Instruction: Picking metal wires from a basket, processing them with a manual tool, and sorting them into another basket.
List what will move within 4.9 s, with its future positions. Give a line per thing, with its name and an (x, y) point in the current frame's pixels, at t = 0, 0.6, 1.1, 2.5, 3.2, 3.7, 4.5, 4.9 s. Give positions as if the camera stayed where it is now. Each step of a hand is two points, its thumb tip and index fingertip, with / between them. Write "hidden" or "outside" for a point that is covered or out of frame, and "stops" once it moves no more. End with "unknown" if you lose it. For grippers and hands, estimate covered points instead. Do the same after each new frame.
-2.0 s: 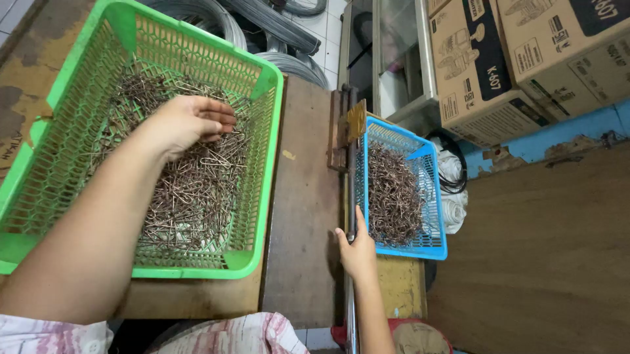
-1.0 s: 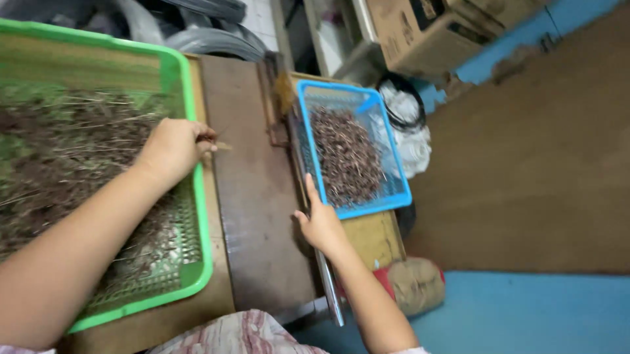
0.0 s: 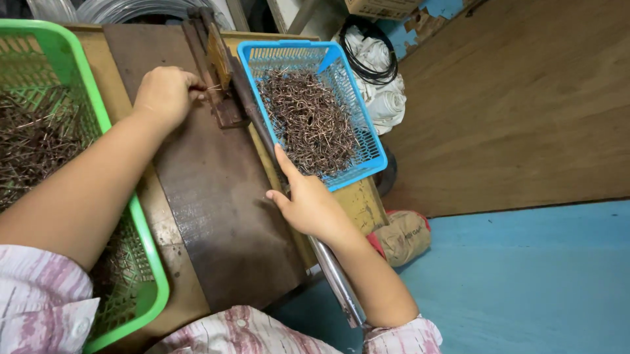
long steel lever handle: (282, 175) (269, 176) (268, 174) (273, 177) (266, 172) (270, 175) stops
bent copper-coloured wire piece: (214, 88) (227, 87) (227, 86) (226, 89) (226, 89) hidden hidden hidden
left hand: (199, 95)/(201, 89) (212, 92)/(214, 82) (213, 92)/(213, 84) (310, 164)/(311, 136) (308, 164)/(310, 136) (307, 166)/(310, 139) (305, 163)/(309, 137) (310, 167)/(312, 136)
right hand: (270, 198)/(276, 148) (265, 198)/(272, 154) (263, 198)/(269, 155) (272, 198)/(279, 196) stops

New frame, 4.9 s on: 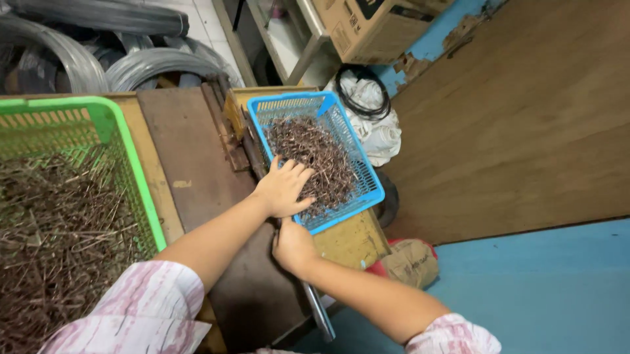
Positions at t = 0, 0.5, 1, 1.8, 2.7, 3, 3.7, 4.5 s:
bent copper-coloured wire piece: hidden hidden (233, 138) (233, 136) (231, 136) (226, 137) (235, 161) (256, 161)
left hand: (312, 201)/(312, 172) (231, 149)/(208, 123) (220, 140)/(216, 137) (218, 139)/(215, 136) (217, 139)/(217, 135) (215, 140)/(215, 137) (228, 163)/(229, 161) (244, 176)/(244, 173)
right hand: (277, 232)/(283, 229) (273, 237)/(280, 202) (271, 236)/(271, 200) (271, 237)/(282, 191) (271, 237)/(280, 190) (280, 228)/(291, 178) (276, 234)/(286, 186) (268, 232)/(278, 199)

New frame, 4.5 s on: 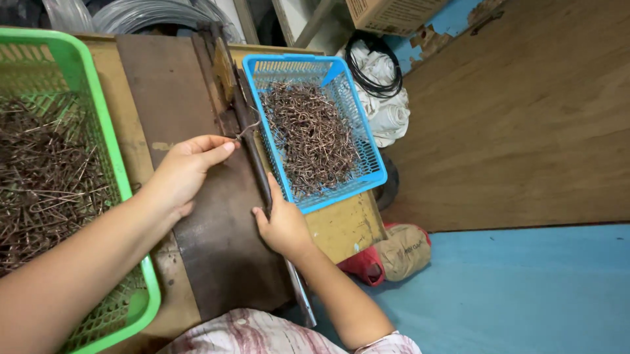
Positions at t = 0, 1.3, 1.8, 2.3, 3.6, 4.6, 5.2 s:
left hand: (233, 146)/(234, 143) (244, 151)/(242, 144) (211, 154)/(189, 161) (225, 187)/(192, 89) (103, 198)/(30, 150) (33, 191)/(33, 172) (52, 191)/(35, 163)

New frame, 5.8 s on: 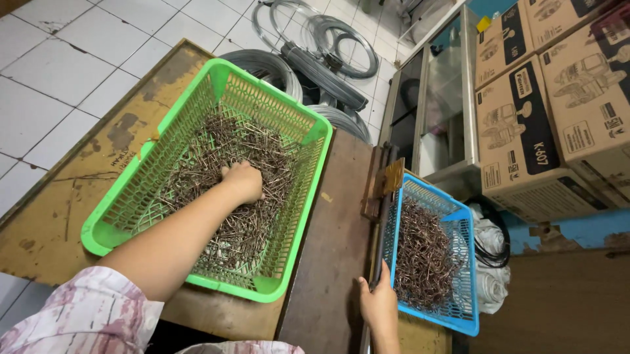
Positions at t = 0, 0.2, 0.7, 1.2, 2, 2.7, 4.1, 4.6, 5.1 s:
long steel lever handle: (376, 269) (377, 269) (376, 269) (375, 272) (373, 272) (373, 270) (392, 266) (385, 257) (382, 255)
bent copper-coloured wire piece: hidden (275, 177) (269, 178) (277, 153) (293, 163) (316, 185) (364, 190) (379, 193) (380, 193)
left hand: (269, 199)/(254, 184) (268, 187)/(258, 185) (268, 181)/(262, 187) (271, 149)/(272, 163) (287, 171)/(290, 166) (299, 194)/(304, 190) (360, 190)/(362, 190) (368, 191)/(370, 189) (371, 191)/(370, 189)
right hand: (363, 279)/(383, 261) (362, 279)/(382, 260) (361, 278)/(381, 259) (361, 279)/(382, 263) (362, 282)/(378, 269) (361, 283)/(381, 268) (379, 281)/(400, 252) (373, 280)/(391, 253) (371, 280)/(389, 253)

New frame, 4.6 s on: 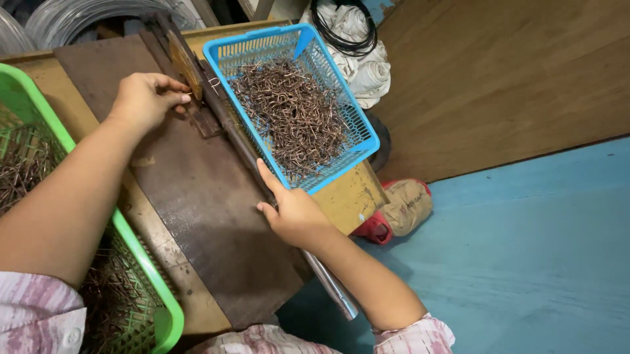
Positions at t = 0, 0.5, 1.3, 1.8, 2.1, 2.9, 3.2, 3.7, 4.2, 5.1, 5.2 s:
long steel lever handle: (255, 172) (252, 172) (261, 178) (266, 181) (263, 178) (263, 173) (258, 171) (265, 177) (259, 182) stops
left hand: (190, 96)/(189, 92) (192, 96)/(189, 92) (231, 113)/(214, 84) (308, 157)/(301, 130) (305, 163)/(300, 133) (301, 162)/(298, 136) (299, 163)/(296, 137) (258, 129)/(253, 114) (183, 104)/(177, 103) (186, 105)/(184, 101) (187, 105)/(184, 101)
right hand: (261, 206)/(258, 160) (260, 206)/(258, 161) (259, 210)/(275, 197) (264, 203)/(276, 193) (264, 201)/(274, 197) (268, 199)/(278, 201) (267, 199)/(277, 200) (267, 202)/(276, 197) (261, 209)/(267, 169) (262, 212)/(254, 168) (261, 212)/(254, 168)

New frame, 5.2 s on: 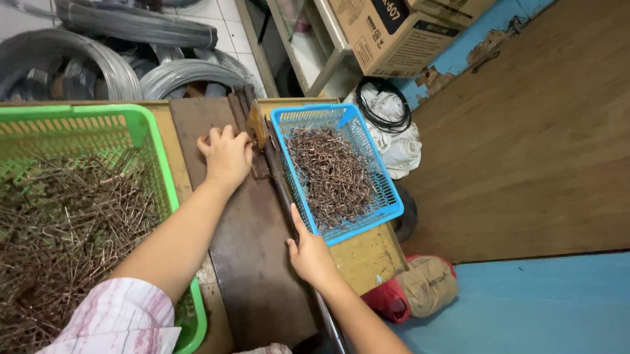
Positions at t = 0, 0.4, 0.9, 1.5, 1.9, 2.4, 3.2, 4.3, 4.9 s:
long steel lever handle: (289, 218) (293, 219) (301, 218) (289, 218) (290, 216) (290, 215) (290, 221) (300, 220) (302, 216)
bent copper-coloured wire piece: (256, 143) (255, 145) (252, 176) (278, 166) (278, 155) (279, 165) hidden hidden hidden
left hand: (248, 148)/(247, 145) (246, 150)/(245, 147) (239, 176)/(240, 180) (268, 182)/(266, 174) (266, 176)/(264, 170) (259, 168)/(261, 157) (177, 235)/(141, 190) (115, 234)/(122, 224) (109, 226)/(108, 226)
right hand: (289, 244)/(291, 205) (287, 247)/(295, 200) (293, 244)/(301, 193) (286, 245)/(295, 207) (286, 244)/(295, 206) (285, 243)/(295, 206) (286, 243)/(296, 205) (293, 235)/(302, 198) (290, 236)/(298, 201)

